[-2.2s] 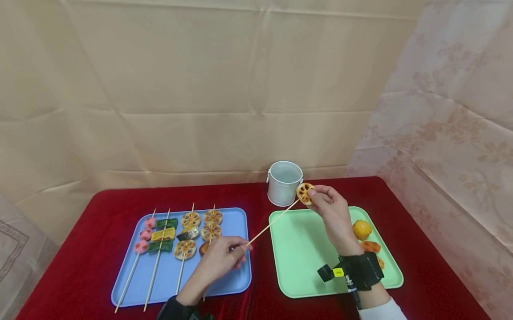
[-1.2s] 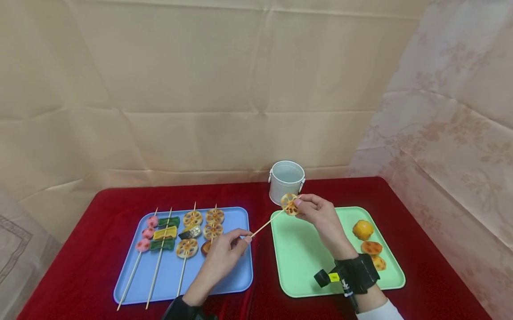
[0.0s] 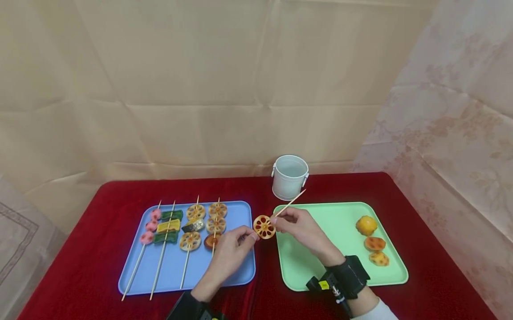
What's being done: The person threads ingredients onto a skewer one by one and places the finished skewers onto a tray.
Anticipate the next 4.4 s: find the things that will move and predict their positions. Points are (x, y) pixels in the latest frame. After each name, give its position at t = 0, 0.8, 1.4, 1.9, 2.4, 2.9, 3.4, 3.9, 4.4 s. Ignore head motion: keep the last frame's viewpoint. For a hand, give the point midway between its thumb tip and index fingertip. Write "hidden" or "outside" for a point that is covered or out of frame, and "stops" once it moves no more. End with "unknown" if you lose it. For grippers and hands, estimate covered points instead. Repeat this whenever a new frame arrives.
round yellow food piece: (366, 225) (366, 225) (365, 220) (363, 210) (337, 192) (316, 193) (313, 190) stops
right hand: (273, 220) (355, 202) (361, 219) (360, 213) (337, 188) (310, 184) (313, 183) (315, 182) (309, 184)

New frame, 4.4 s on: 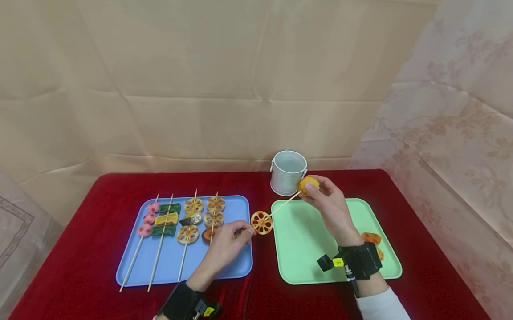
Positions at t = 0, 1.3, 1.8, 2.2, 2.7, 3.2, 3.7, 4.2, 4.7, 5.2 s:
wooden skewer: (268, 217) (267, 215) (267, 214) (266, 215) (265, 214) (265, 214) (264, 215) (255, 212) stops
round lotus root slice: (261, 222) (261, 221) (261, 220) (260, 220) (259, 219) (260, 219) (258, 219) (250, 218) stops
round yellow food piece: (309, 187) (290, 195) (279, 203) (275, 206) (273, 206) (273, 206) (271, 206) (263, 204) stops
left hand: (254, 231) (255, 229) (254, 230) (254, 230) (252, 229) (253, 228) (251, 229) (245, 228) stops
right hand: (307, 180) (292, 191) (280, 200) (276, 203) (274, 204) (279, 199) (302, 189) (341, 206) (361, 228) (360, 233)

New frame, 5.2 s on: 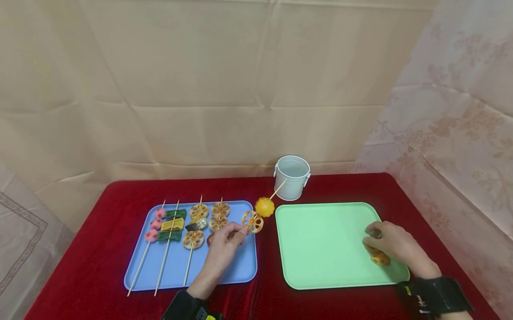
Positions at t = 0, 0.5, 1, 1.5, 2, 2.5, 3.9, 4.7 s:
wooden skewer: (257, 216) (257, 216) (257, 217) (258, 217) (259, 218) (260, 218) (266, 227) (267, 228)
round lotus root slice: (252, 222) (252, 222) (253, 222) (253, 223) (254, 224) (255, 224) (262, 230) (262, 233)
round yellow food piece: (265, 207) (264, 207) (265, 207) (265, 207) (267, 208) (267, 209) (276, 218) (277, 221)
orange spotted food slice: (373, 246) (373, 247) (373, 247) (358, 225) (329, 210) (308, 200) (308, 192) (306, 195)
left hand: (248, 231) (247, 232) (248, 232) (248, 232) (250, 233) (250, 233) (255, 240) (255, 241)
right hand: (365, 237) (366, 240) (367, 242) (352, 221) (326, 202) (307, 194) stops

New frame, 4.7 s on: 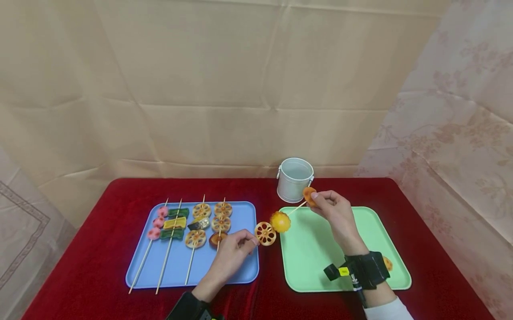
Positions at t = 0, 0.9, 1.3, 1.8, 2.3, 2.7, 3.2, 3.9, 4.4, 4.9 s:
wooden skewer: (270, 229) (272, 230) (271, 228) (271, 230) (264, 224) (262, 223) stops
round lotus root slice: (265, 234) (267, 232) (266, 232) (266, 234) (259, 229) (256, 229) stops
round yellow food piece: (280, 222) (282, 221) (281, 220) (281, 221) (273, 215) (270, 214) stops
orange spotted food slice: (311, 197) (293, 207) (291, 207) (291, 207) (283, 202) (279, 200) stops
yellow spotted food slice: (388, 263) (388, 263) (388, 263) (388, 263) (388, 263) (388, 263) (388, 263) (382, 264) (380, 260) (374, 251)
left hand: (258, 242) (260, 241) (260, 241) (260, 242) (253, 239) stops
right hand: (314, 195) (296, 204) (293, 206) (293, 206) (310, 198) (338, 204) (368, 232) (375, 255) (376, 261) (370, 247)

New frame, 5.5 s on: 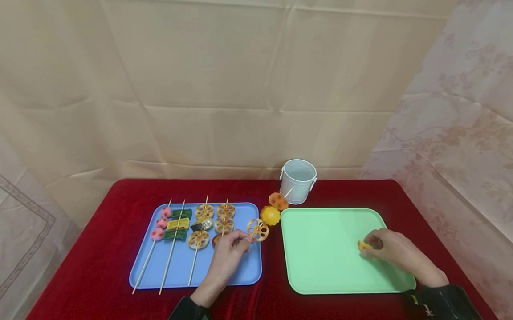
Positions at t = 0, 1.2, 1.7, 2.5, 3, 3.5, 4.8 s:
orange spotted food slice: (278, 201) (280, 203) (281, 203) (284, 206) stops
yellow spotted food slice: (366, 246) (354, 219) (327, 198) (307, 190) (305, 190) (300, 195) (297, 203)
right hand: (363, 249) (350, 221) (326, 197) (309, 187) (307, 188) (302, 192) (298, 200)

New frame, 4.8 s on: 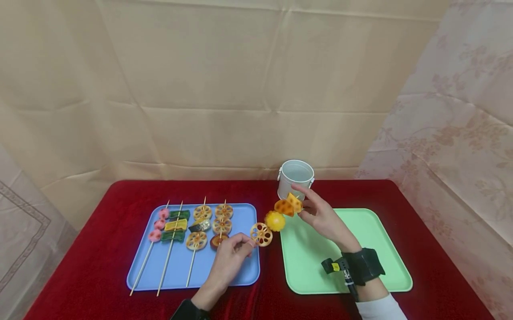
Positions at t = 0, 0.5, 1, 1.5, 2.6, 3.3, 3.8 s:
wooden skewer: (266, 229) (267, 230) (269, 232) (270, 233) (268, 232) (260, 236) (245, 236)
round lotus root slice: (261, 235) (262, 235) (265, 237) (265, 236) (263, 236) (257, 241) (244, 239)
round yellow food piece: (275, 221) (276, 222) (279, 224) (280, 225) (276, 222) (267, 224) (248, 222)
orange spotted food slice: (284, 208) (286, 209) (290, 212) (290, 212) (284, 208) (272, 208) (250, 209)
yellow spotted food slice: (294, 203) (298, 204) (303, 203) (303, 198) (296, 198) (279, 196) (252, 197)
left hand: (255, 244) (256, 245) (258, 245) (257, 245) (257, 246) (254, 253) (244, 253)
right hand: (295, 200) (296, 205) (301, 203) (303, 196) (289, 201) (284, 197) (294, 195)

